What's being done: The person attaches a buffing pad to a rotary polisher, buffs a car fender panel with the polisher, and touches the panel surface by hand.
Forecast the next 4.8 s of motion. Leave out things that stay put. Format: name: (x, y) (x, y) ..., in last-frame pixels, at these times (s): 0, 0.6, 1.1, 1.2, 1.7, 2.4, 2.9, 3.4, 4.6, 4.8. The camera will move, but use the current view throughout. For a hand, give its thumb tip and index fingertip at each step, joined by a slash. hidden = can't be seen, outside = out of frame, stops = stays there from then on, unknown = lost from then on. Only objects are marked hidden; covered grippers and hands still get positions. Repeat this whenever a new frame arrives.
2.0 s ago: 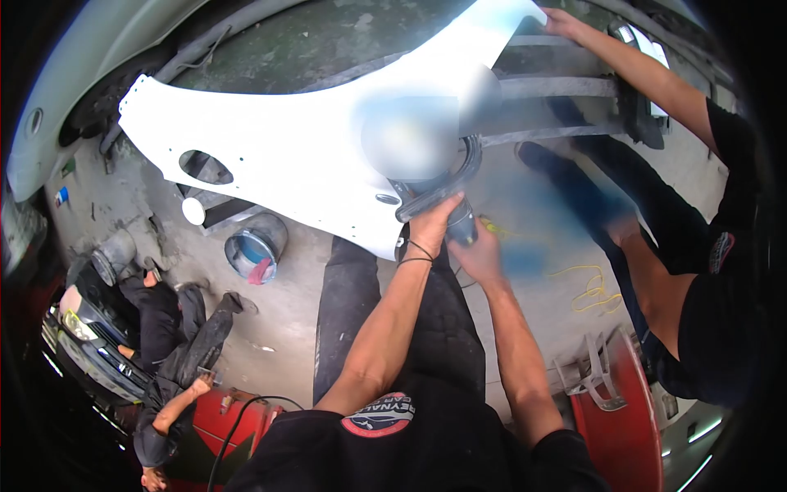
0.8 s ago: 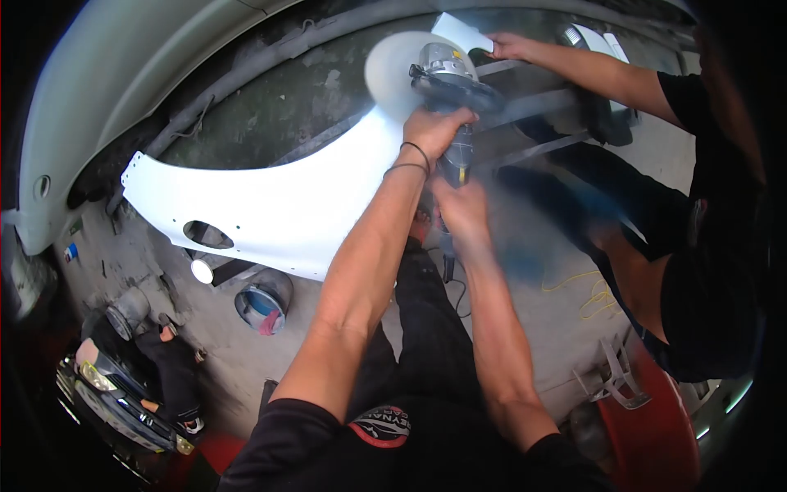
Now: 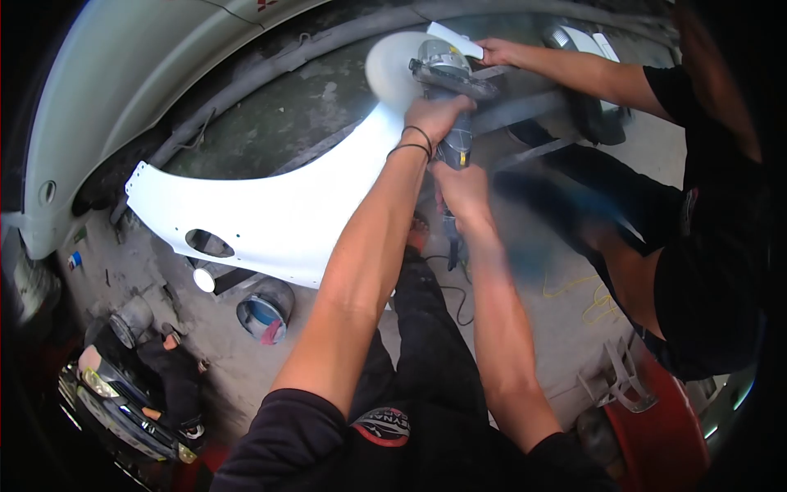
grey rotary polisher with wool pad: (448, 89) (445, 82) (445, 117) (440, 129) (336, 321) (295, 404) (294, 389) (300, 386) (302, 396) (297, 401)
left hand: (472, 106)/(457, 109) (470, 90)/(458, 98) (471, 138)/(436, 131) (464, 157)/(430, 147) (354, 350)/(355, 335) (294, 401)/(298, 396) (295, 384)/(301, 379) (299, 382)/(306, 376) (301, 396)/(310, 388) (295, 405)/(306, 396)
right hand: (432, 164)/(433, 179) (439, 154)/(442, 169) (433, 198)/(436, 207) (425, 215)/(429, 220) (366, 382)/(374, 352) (323, 409)/(318, 394) (300, 390)/(323, 379) (303, 382)/(315, 364) (246, 336)/(246, 330) (247, 321)/(243, 315)

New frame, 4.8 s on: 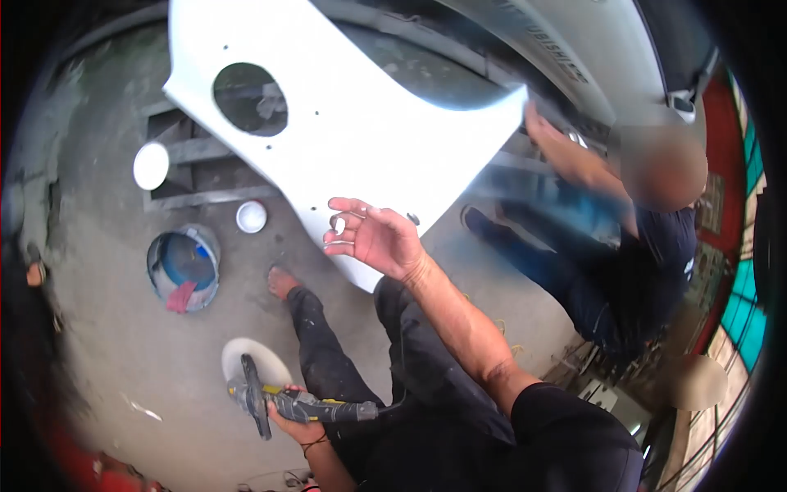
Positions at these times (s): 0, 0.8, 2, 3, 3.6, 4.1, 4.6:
grey rotary polisher with wool pad: (268, 396) (333, 365) (337, 351) (274, 386) (313, 352) (335, 348) (323, 352)
left hand: (265, 402)/(283, 388) (332, 365)/(342, 359) (335, 354)/(345, 347) (277, 391)/(294, 378) (316, 359)/(331, 349) (339, 354)/(343, 344) (332, 357)/(345, 347)
right hand: (373, 206)/(332, 204) (523, 97)/(521, 86) (479, 145)/(478, 119) (416, 188)/(421, 150) (467, 145)/(474, 123) (506, 100)/(509, 92) (385, 193)/(394, 172)

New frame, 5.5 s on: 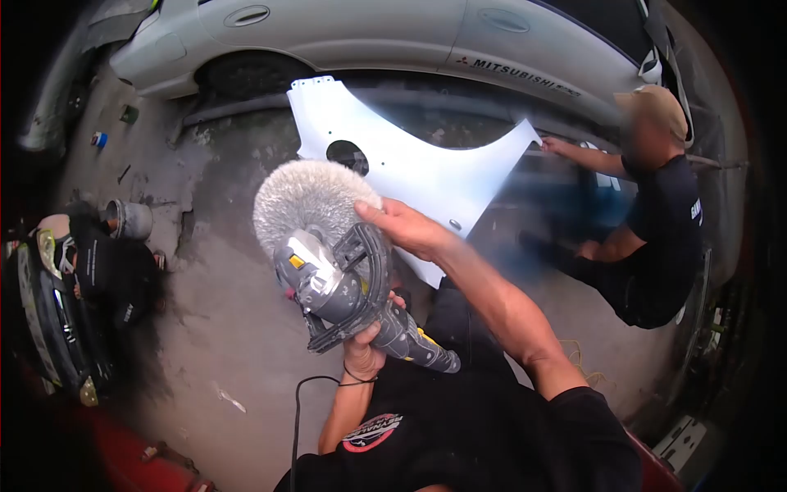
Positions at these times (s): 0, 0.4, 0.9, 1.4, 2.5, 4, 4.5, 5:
grey rotary polisher with wool pad: (338, 283) (357, 276) (365, 232) (461, 231) (479, 207) (436, 184) (404, 170) (418, 156)
left hand: (373, 322)/(381, 289) (394, 328)/(405, 292) (400, 254)/(398, 241) (474, 249)/(467, 244) (487, 225)/(472, 214) (453, 195)/(445, 194) (419, 181)/(414, 182) (429, 166)/(432, 165)
right hand: (357, 205)/(342, 206) (347, 189)/(348, 169) (406, 315)/(414, 283) (451, 282)/(456, 283) (459, 250)/(461, 254) (430, 235)/(432, 237) (409, 220)/(415, 219) (429, 206)/(438, 204)

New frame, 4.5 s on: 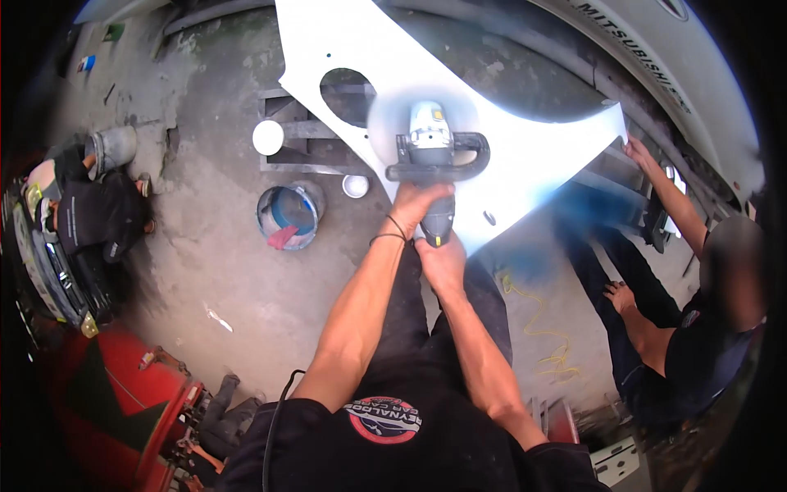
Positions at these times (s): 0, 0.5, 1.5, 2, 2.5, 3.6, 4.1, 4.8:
grey rotary polisher with wool pad: (432, 153) (460, 138) (424, 117) (505, 175) (486, 163) (548, 200) (498, 180) (512, 206)
left hand: (450, 188)/(443, 178) (474, 174)/(479, 162) (442, 151)/(444, 142) (513, 213)/(507, 205) (492, 201)/(483, 187) (554, 237)/(535, 213) (509, 218)/(496, 201) (520, 241)/(512, 227)
right hand: (420, 239)/(431, 231) (456, 227)/(470, 221) (427, 206)/(443, 202) (466, 244)/(470, 246) (437, 221)/(441, 225) (515, 262)/(515, 265) (458, 244)/(460, 241) (479, 263)/(484, 257)

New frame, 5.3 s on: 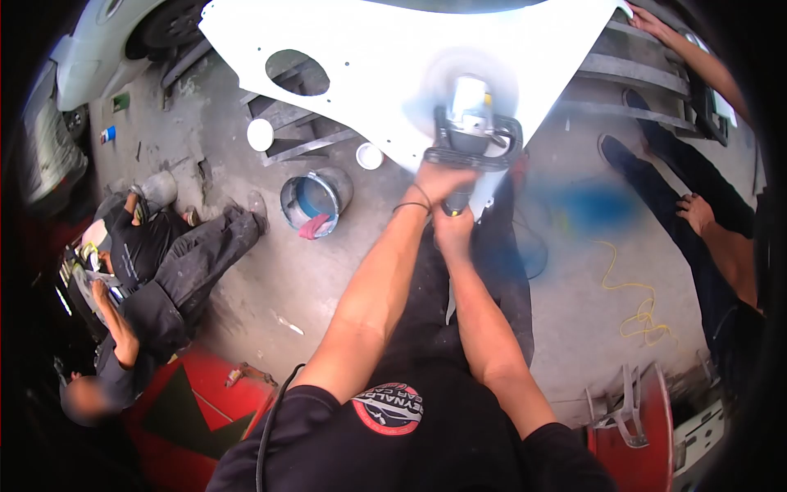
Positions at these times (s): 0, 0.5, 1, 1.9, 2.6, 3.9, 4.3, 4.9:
grey rotary polisher with wool pad: (467, 129) (393, 163) (528, 162) (554, 176) (613, 82) (634, 9) (601, 32) outside
left hand: (480, 172)/(472, 157) (425, 188)/(423, 180) (552, 192)/(543, 183) (581, 215)/(556, 196) (641, 115)/(622, 106) (655, 32)/(644, 34) (626, 61)/(590, 46) (650, 17)/(613, 8)
right hand: (432, 200)/(442, 195) (421, 228)/(434, 213) (518, 240)/(524, 233) (555, 263)/(558, 262) (612, 171)/(611, 175) (632, 70)/(633, 87) (581, 94)/(580, 100) (624, 34)/(624, 41)

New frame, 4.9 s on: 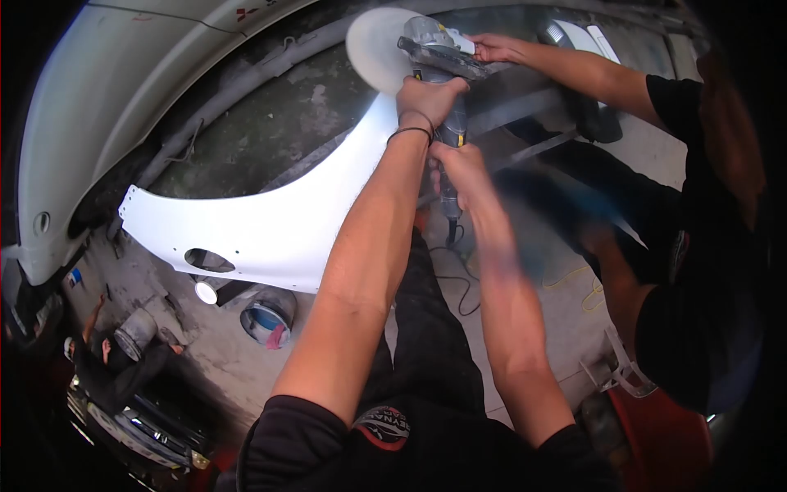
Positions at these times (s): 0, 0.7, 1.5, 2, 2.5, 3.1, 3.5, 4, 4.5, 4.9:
grey rotary polisher with wool pad: (438, 64) (431, 67) (439, 63) (425, 146) (443, 87) (444, 123) (448, 77) (418, 184) (452, 113) (445, 111)
left hand: (467, 88)/(430, 90) (462, 92)/(425, 95) (467, 82)/(436, 86) (455, 171)/(422, 164) (477, 109)/(458, 105) (472, 147)/(449, 138) (476, 100)/(457, 103) (445, 221)/(430, 210) (481, 134)/(473, 130) (472, 131)/(464, 128)
right hand: (430, 150)/(431, 158) (431, 156)/(432, 162) (440, 147)/(443, 155) (427, 239)/(430, 242) (449, 178)/(454, 190) (446, 216)/(450, 224) (439, 164)/(444, 172) (423, 279)/(429, 279) (459, 205)/(462, 212) (451, 203)/(455, 208)

